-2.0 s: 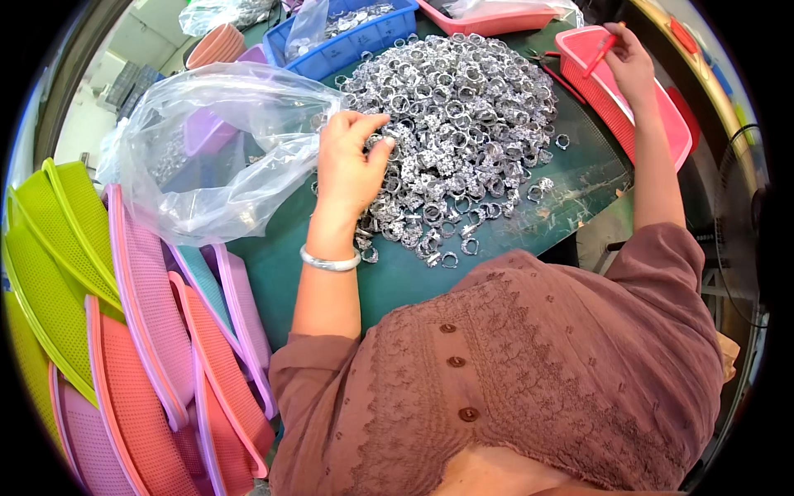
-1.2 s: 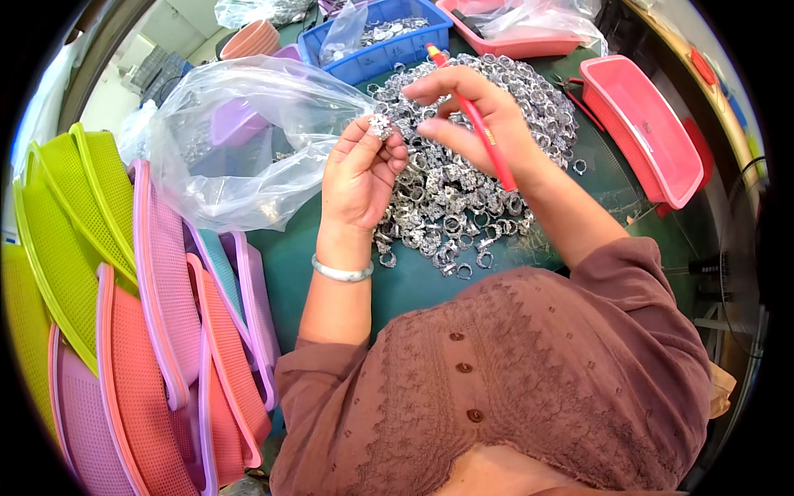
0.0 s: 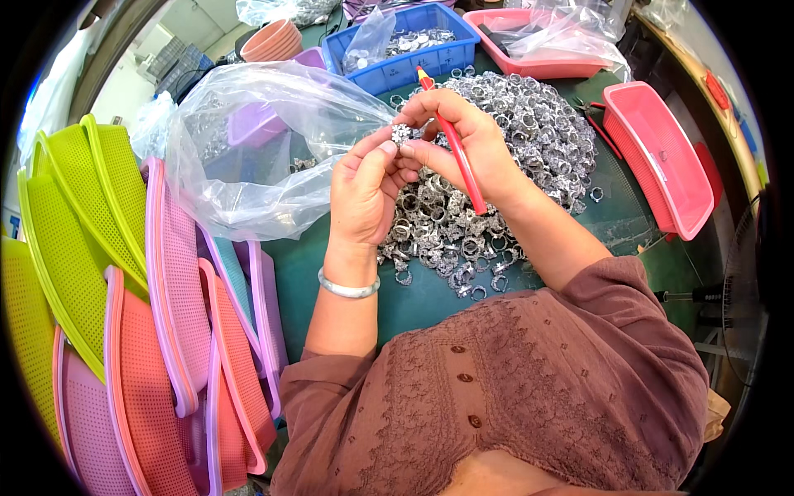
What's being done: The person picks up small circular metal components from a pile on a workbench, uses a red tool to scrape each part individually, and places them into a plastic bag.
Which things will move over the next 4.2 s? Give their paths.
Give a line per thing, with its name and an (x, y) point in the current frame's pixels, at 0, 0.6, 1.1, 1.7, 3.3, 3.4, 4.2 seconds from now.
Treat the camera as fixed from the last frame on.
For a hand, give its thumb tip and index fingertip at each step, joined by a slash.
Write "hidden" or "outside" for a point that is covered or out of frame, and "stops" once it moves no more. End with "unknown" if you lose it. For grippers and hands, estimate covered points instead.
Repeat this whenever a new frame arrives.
left hand: (386, 145)/(397, 127) (405, 147)/(375, 109) (397, 146)/(368, 109) (391, 144)/(376, 110) (372, 138)/(386, 141) (372, 138)/(386, 140) (385, 138)/(397, 133)
right hand: (410, 148)/(409, 116) (415, 149)/(410, 118) (416, 144)/(414, 114) (418, 144)/(414, 114) (424, 135)/(416, 112) (424, 135)/(416, 112) (419, 140)/(417, 109)

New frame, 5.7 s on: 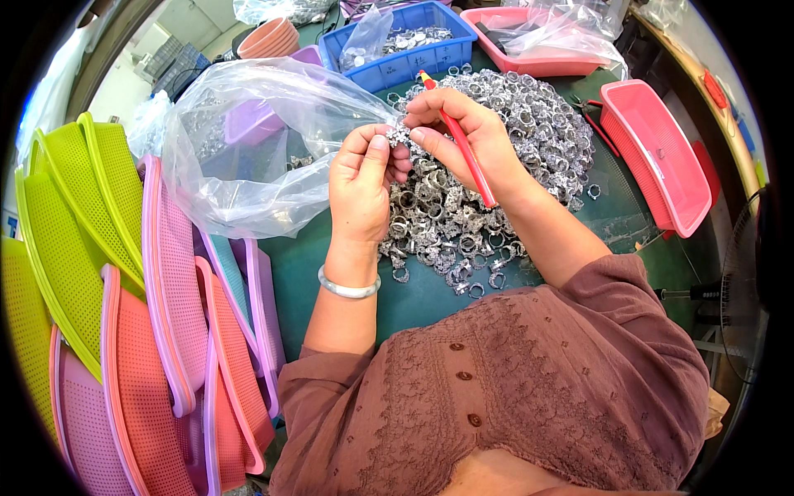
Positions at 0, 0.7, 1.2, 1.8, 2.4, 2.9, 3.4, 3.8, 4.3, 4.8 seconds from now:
red pencil tool: (458, 139) (458, 140) (457, 140) (456, 141) (457, 159) (445, 163) (452, 157) (462, 132) (454, 141) (451, 139)
silver ornate ring: (398, 135) (398, 136) (397, 136) (396, 137) (364, 147) hidden hidden hidden hidden hidden
silver ornate ring: hidden hidden hidden hidden hidden hidden (421, 160) (403, 147) (393, 134) (396, 134)
right hand: (417, 135)/(413, 109) (418, 135)/(414, 111) (417, 137)/(414, 113) (416, 139)/(413, 112) (437, 158)/(433, 146) (434, 162)/(429, 154) (432, 163)/(427, 149) (417, 139)/(417, 120) stops

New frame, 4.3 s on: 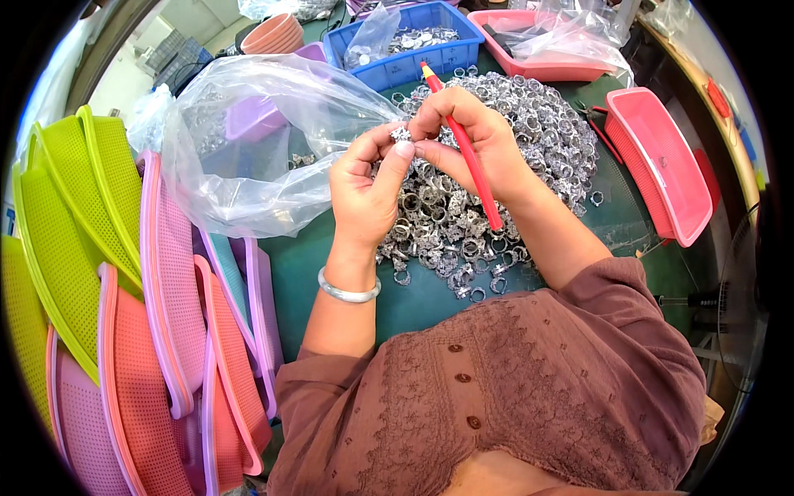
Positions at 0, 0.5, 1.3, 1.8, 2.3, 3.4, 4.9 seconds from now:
red pencil tool: (463, 145) (459, 143) (462, 143) (470, 134) (471, 129) (463, 142) (464, 134)
silver ornate ring: (401, 135) (404, 135) (407, 135) (410, 133) (406, 130) (402, 136) (421, 134)
left hand: (405, 149)/(403, 125) (415, 152)/(408, 122) (415, 155)/(403, 118) (407, 150)/(408, 125) (399, 143)/(408, 135) (403, 146)/(405, 119) (415, 150)/(420, 149)

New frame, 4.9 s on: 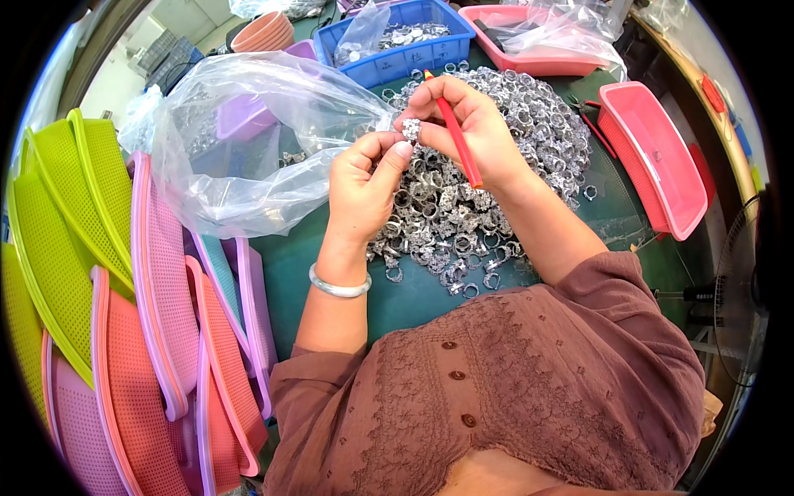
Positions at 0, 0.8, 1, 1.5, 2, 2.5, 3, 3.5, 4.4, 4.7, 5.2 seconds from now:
left hand: (404, 146)/(410, 144) (390, 140)/(400, 139) (389, 140)/(400, 138) (388, 140)/(400, 138) (381, 137)/(397, 133) (377, 151)/(385, 114) (382, 137)/(390, 113) (395, 145)/(397, 117) (395, 144)/(391, 120) (387, 140)/(387, 121) (384, 139)/(387, 122)
right hand: (416, 131)/(413, 107) (411, 134)/(411, 103) (409, 137)/(410, 104) (412, 139)/(410, 107) (414, 139)/(411, 105) (420, 126)/(422, 91) (414, 134)/(419, 103) (416, 132)/(420, 102) (416, 135)/(416, 102) (417, 131)/(418, 95) (421, 127)/(420, 91)

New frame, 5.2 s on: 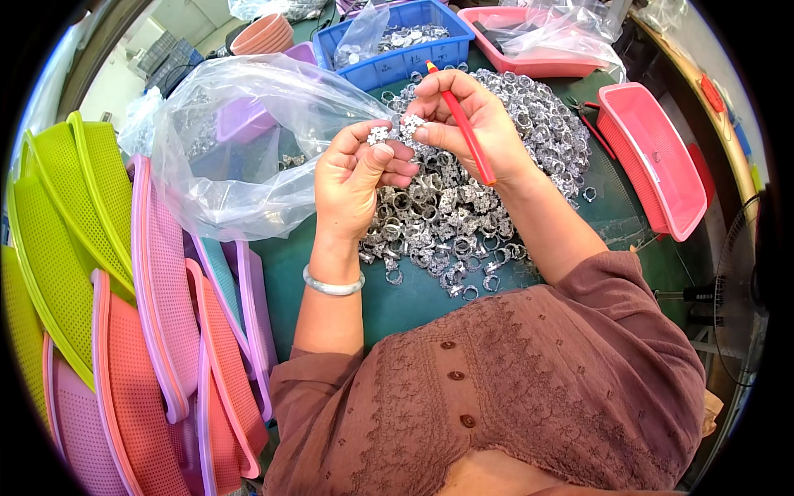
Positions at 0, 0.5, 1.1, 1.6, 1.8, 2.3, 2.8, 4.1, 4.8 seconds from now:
red pencil tool: (463, 123) (448, 134) (454, 176) (540, 217) (569, 263) (569, 255) (572, 252) (578, 252) (571, 248)
silver ornate ring: (378, 135) (377, 135) (383, 180) (347, 253) (343, 280) (359, 303) (370, 308) (337, 315) (422, 258)
silver ornate ring: (412, 126) (405, 138) (419, 177) hidden hidden hidden hidden (566, 244) (558, 238)
left hand: (384, 142)/(386, 125) (378, 138)/(393, 122) (364, 182)/(396, 160) (342, 256)/(356, 238) (341, 279)/(353, 262) (350, 300)/(366, 288) (367, 313)/(379, 293) (342, 316)/(335, 297) (444, 255)/(448, 237)
right hand: (420, 130)/(419, 94) (414, 145)/(414, 105) (422, 195)/(421, 149) (518, 213)/(530, 191) (559, 251)/(568, 236) (567, 243)/(575, 229) (571, 240)/(579, 227) (565, 251)/(570, 227) (557, 242)/(558, 217)

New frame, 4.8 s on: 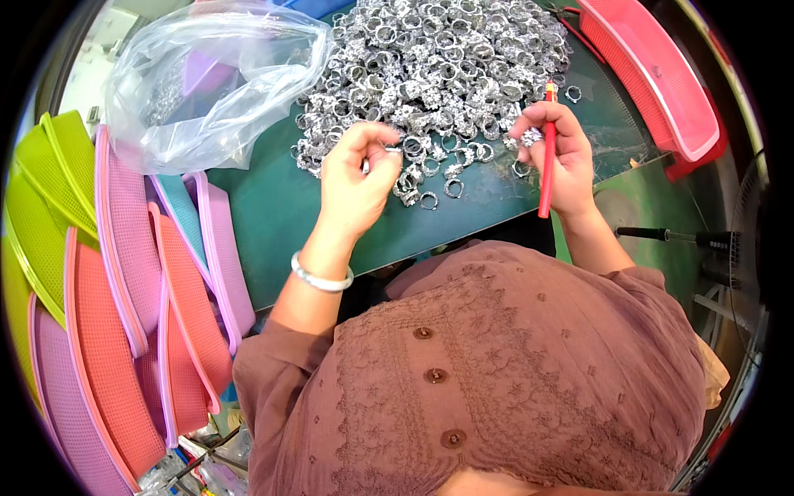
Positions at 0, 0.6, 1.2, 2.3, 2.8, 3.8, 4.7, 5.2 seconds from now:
red pencil tool: (548, 149) (497, 129) (422, 151) (416, 147) (412, 153) (420, 147) (424, 148) (434, 139)
silver ornate ring: (366, 165) (359, 178) (351, 192) (346, 195) (344, 200) (341, 198) (345, 186) (300, 224)
silver ornate ring: (531, 136) (473, 130) (399, 145) (391, 147) (386, 154) (394, 149) (399, 151) (406, 143)
silver ornate ring: (392, 149) (413, 125) (376, 148) (376, 152) (372, 160) (383, 154) (388, 157) (394, 150)
left hand: (391, 159)/(394, 140) (406, 120)/(408, 124) (357, 152)/(379, 149) (344, 156)/(374, 155) (342, 162)/(369, 159) (326, 183)/(359, 160) (340, 203)/(340, 178) (205, 97)/(205, 82)
right hand: (531, 143)/(526, 110) (488, 138)/(468, 99) (415, 141)/(391, 117) (396, 146)/(380, 120) (395, 150)/(378, 125) (404, 150)/(382, 119) (412, 152)/(388, 122) (422, 142)/(397, 122)

